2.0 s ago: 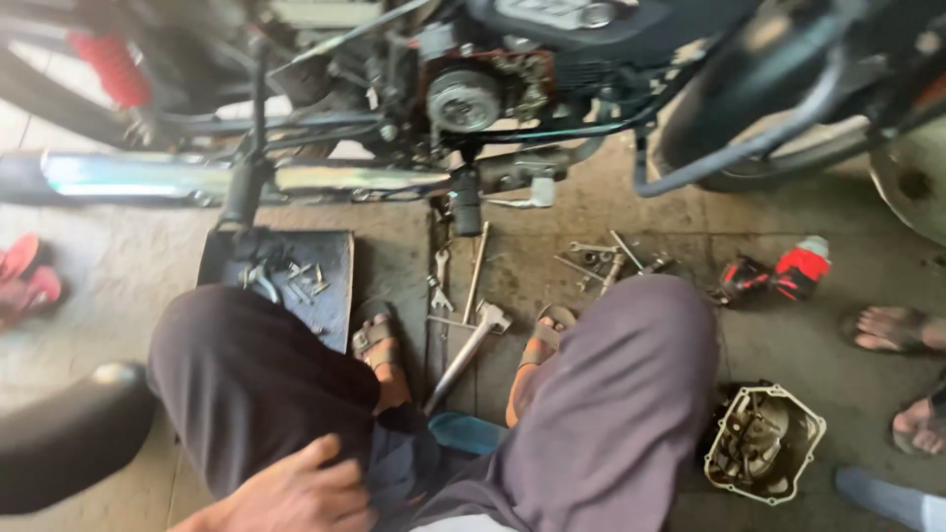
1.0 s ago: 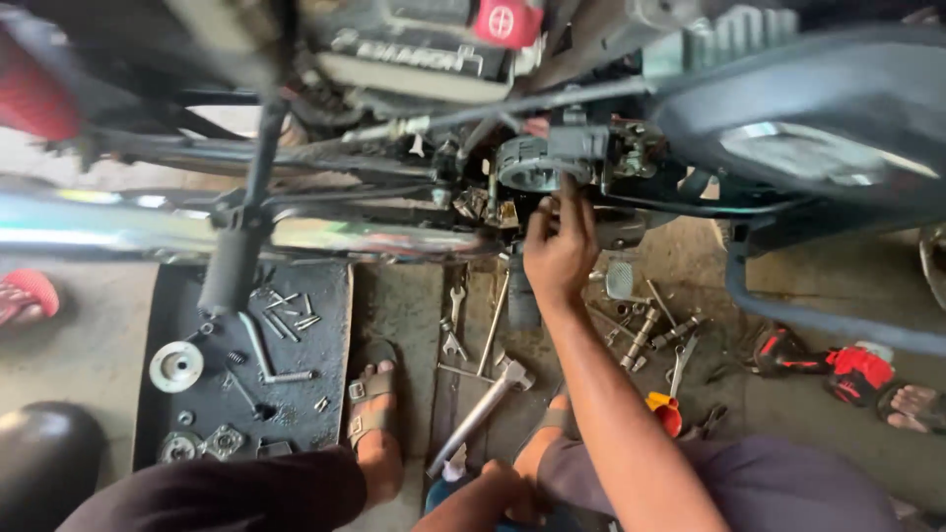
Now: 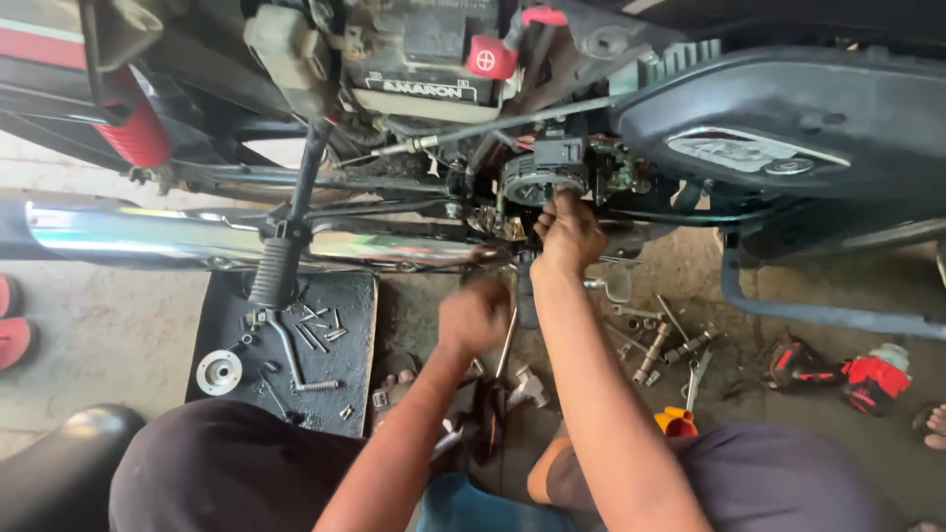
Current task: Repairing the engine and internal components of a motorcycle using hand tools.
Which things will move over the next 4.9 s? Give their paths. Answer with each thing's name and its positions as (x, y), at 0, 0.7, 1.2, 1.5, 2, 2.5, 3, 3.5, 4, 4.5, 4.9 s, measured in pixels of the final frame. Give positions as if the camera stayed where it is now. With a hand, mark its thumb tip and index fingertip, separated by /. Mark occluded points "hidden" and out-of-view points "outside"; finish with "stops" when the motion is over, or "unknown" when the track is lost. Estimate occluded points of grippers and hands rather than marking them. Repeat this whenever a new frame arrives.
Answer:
black cloth rag: (482, 421) (482, 421) (482, 421) (482, 421) (482, 421) (482, 421) (482, 421) (482, 421) (482, 421) (482, 421) (447, 439)
left hand: (504, 303)/(503, 290) (526, 196)/(518, 203) (532, 198)/(520, 199) (531, 197)/(521, 199) (528, 198)/(516, 206) (517, 204)/(514, 203) (530, 201)/(517, 205) (530, 201)/(516, 204) (531, 200)/(518, 202) (516, 230)/(500, 233) (212, 365)/(228, 355)
right hand: (560, 187)/(555, 195) (556, 185)/(555, 198) (553, 187)/(554, 197) (554, 185)/(553, 198) (553, 187)/(553, 194) (550, 194)/(558, 185) (551, 186)/(550, 191) (551, 185)/(549, 191) (551, 183)/(549, 190) (527, 254)/(530, 261) (460, 415)/(461, 408)

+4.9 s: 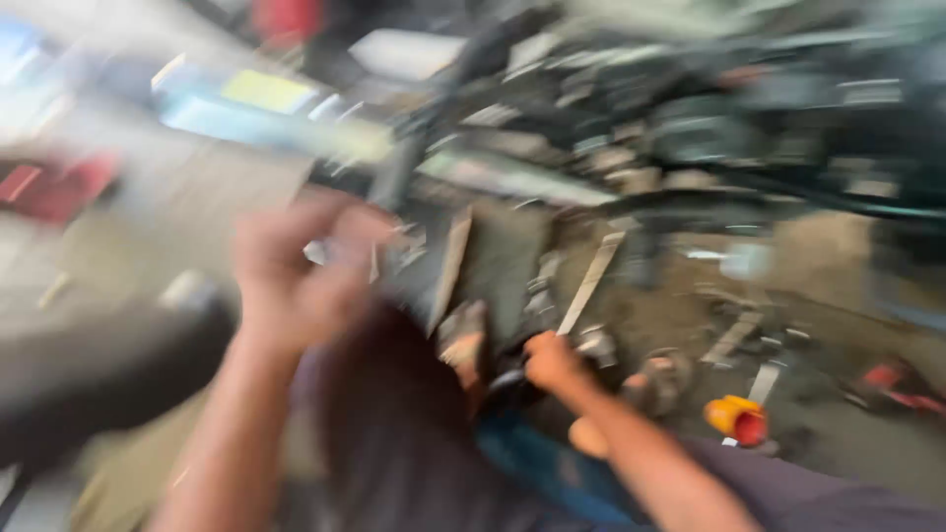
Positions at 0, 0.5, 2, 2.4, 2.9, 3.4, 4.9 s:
black cloth rag: (510, 381) (536, 359) stops
clutch coil spring: (343, 273) (343, 273) hidden hidden (433, 276) (668, 161) (674, 159)
bunch of clutch springs: hidden hidden hidden (590, 315) (707, 301) (725, 159) (713, 191)
left hand: (370, 256)/(381, 249) (336, 320)/(329, 311) (334, 259)/(333, 259) (351, 254)/(338, 253) (447, 304)/(428, 230) (677, 180)/(665, 141) (670, 181)/(660, 140)
right hand: (526, 361)/(526, 355) (461, 318)/(456, 307) (497, 317)/(490, 316) (598, 302)/(573, 292) (719, 320)/(717, 304) (724, 152)/(741, 158) (695, 206)/(717, 199)

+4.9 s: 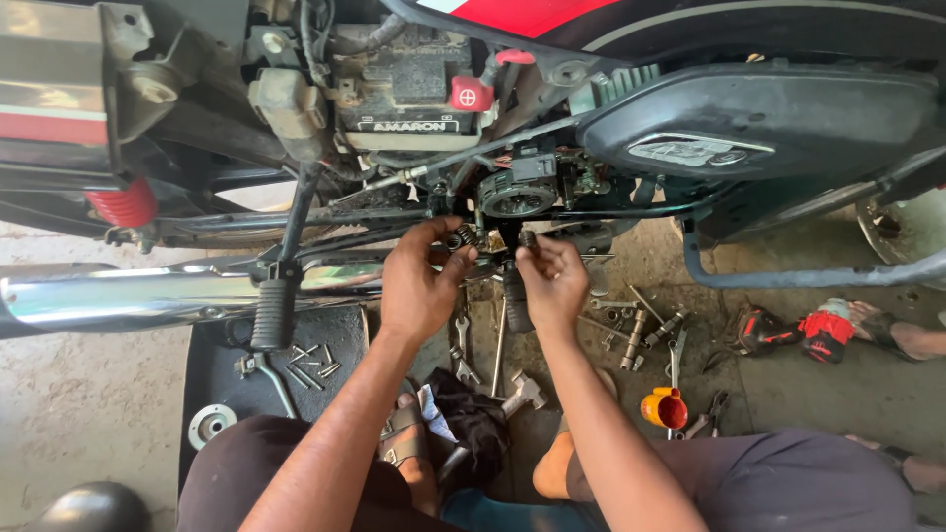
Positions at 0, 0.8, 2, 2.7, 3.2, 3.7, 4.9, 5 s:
clutch coil spring: (467, 236) (462, 237) (463, 257) (445, 252) (463, 251) hidden hidden hidden
bunch of clutch springs: (528, 239) (531, 216) hidden hidden hidden hidden hidden hidden
left hand: (472, 252)/(455, 224) (470, 251)/(453, 223) (470, 270)/(465, 237) (459, 261)/(445, 234) (467, 260)/(454, 232) (466, 284)/(475, 230) (334, 300)/(315, 250) (94, 401)/(108, 367)
right hand: (520, 254)/(533, 244) (530, 214)/(541, 217) (496, 254)/(485, 248) (517, 208)/(518, 211) (515, 202)/(507, 210) (484, 278)/(483, 261) (498, 244)/(510, 244) (478, 311)/(486, 307)

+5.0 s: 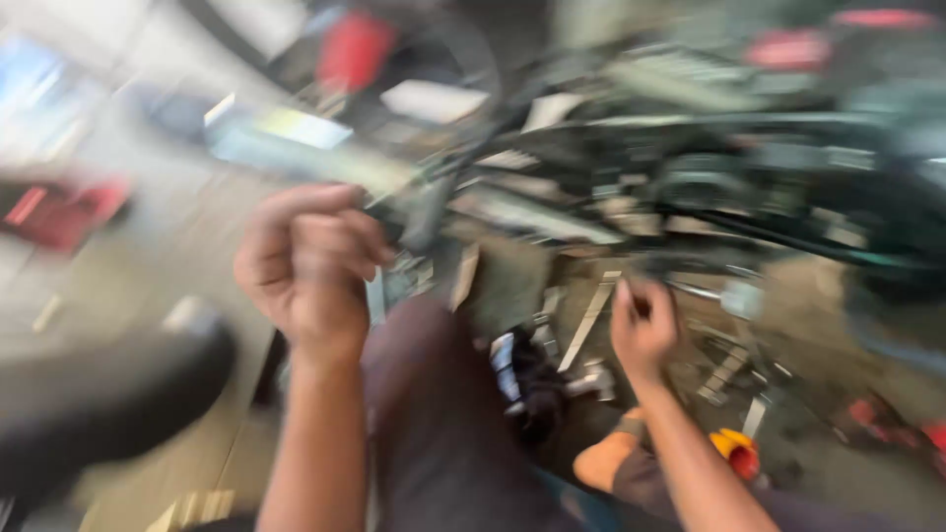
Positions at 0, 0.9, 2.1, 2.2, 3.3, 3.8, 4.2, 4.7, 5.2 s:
clutch lifter plate with bolts: hidden (314, 352) (697, 232) (694, 227) (702, 198) (705, 197) stops
left hand: (357, 228)/(366, 204) (304, 357)/(302, 360) (681, 236)/(679, 223) (679, 227)/(677, 215) (685, 196)/(684, 185) stops
right hand: (622, 287)/(630, 286) (609, 404)/(611, 373) (699, 248)/(707, 238) (699, 240)/(709, 227) (707, 220)/(718, 214) (711, 205)/(712, 208) (715, 202)/(707, 205) (728, 204)/(710, 208) (725, 204)/(716, 204)

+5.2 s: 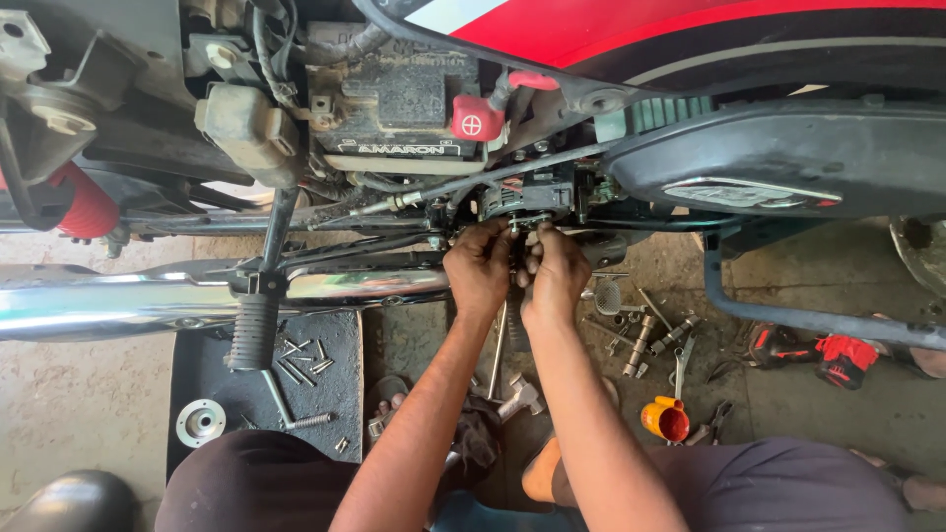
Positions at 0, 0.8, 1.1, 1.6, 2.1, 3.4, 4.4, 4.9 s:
left hand: (507, 229)/(503, 221) (505, 231)/(502, 222) (505, 231)/(503, 221) (505, 232)/(502, 220) (506, 230)/(501, 220) (514, 236)/(510, 242) stops

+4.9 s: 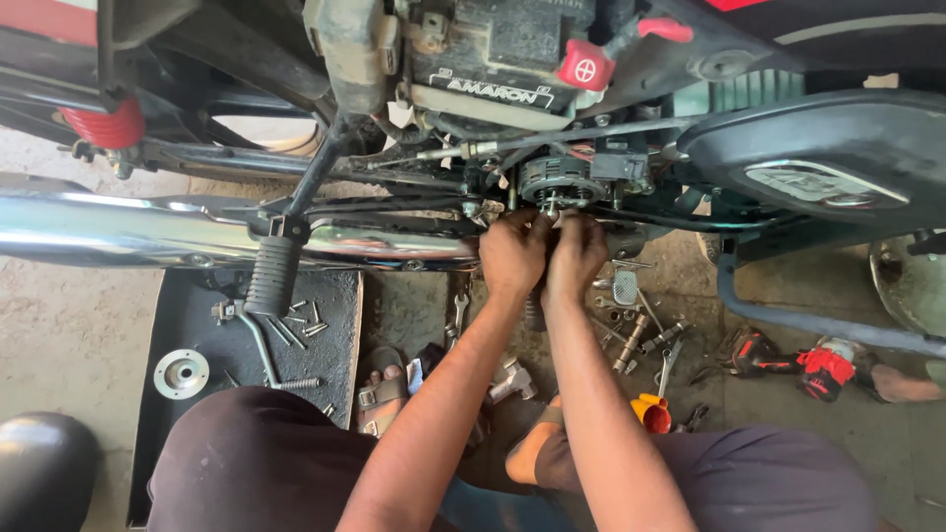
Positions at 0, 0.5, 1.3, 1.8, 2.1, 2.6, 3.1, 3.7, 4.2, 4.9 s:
right hand: (576, 218)/(566, 215) (575, 219)/(556, 220) (551, 217)/(562, 211) (551, 212)/(559, 204) (555, 208)/(550, 206) (553, 206)/(546, 208) (560, 207)/(542, 209) (553, 206)/(545, 209) (568, 213)/(552, 207) (575, 218)/(558, 218)

